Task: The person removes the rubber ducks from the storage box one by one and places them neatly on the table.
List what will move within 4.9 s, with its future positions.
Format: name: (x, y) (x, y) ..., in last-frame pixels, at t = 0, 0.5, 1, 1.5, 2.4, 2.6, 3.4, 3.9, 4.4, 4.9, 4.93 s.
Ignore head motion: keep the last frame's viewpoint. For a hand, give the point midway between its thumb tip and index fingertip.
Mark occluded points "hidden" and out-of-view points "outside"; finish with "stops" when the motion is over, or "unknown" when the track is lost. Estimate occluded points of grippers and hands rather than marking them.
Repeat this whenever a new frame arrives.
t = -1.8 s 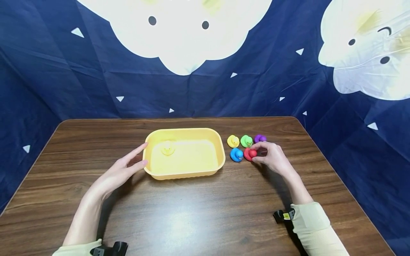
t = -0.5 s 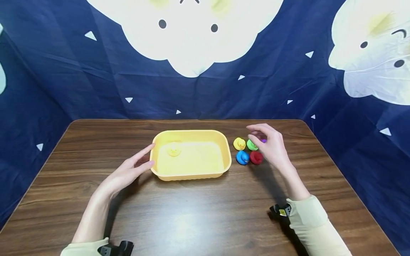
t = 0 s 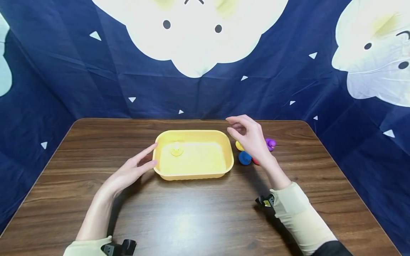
right hand: (222, 124) (202, 127) (178, 134) (168, 142) (167, 147) (167, 148) (169, 149) (169, 148) (171, 147) (175, 146) (175, 145)

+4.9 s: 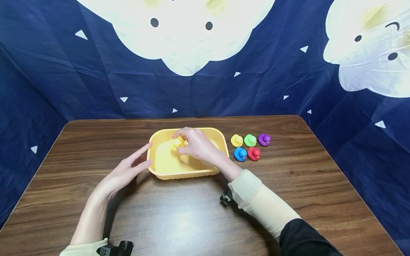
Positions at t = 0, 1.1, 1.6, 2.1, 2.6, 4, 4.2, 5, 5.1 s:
yellow rubber duck: (177, 144) (194, 139) (205, 137) (215, 138) (230, 139) (265, 148) (267, 149) (269, 152) (269, 152)
right hand: (169, 144) (187, 138) (200, 138) (211, 138) (225, 139) (262, 148) (264, 149) (265, 153) (265, 153)

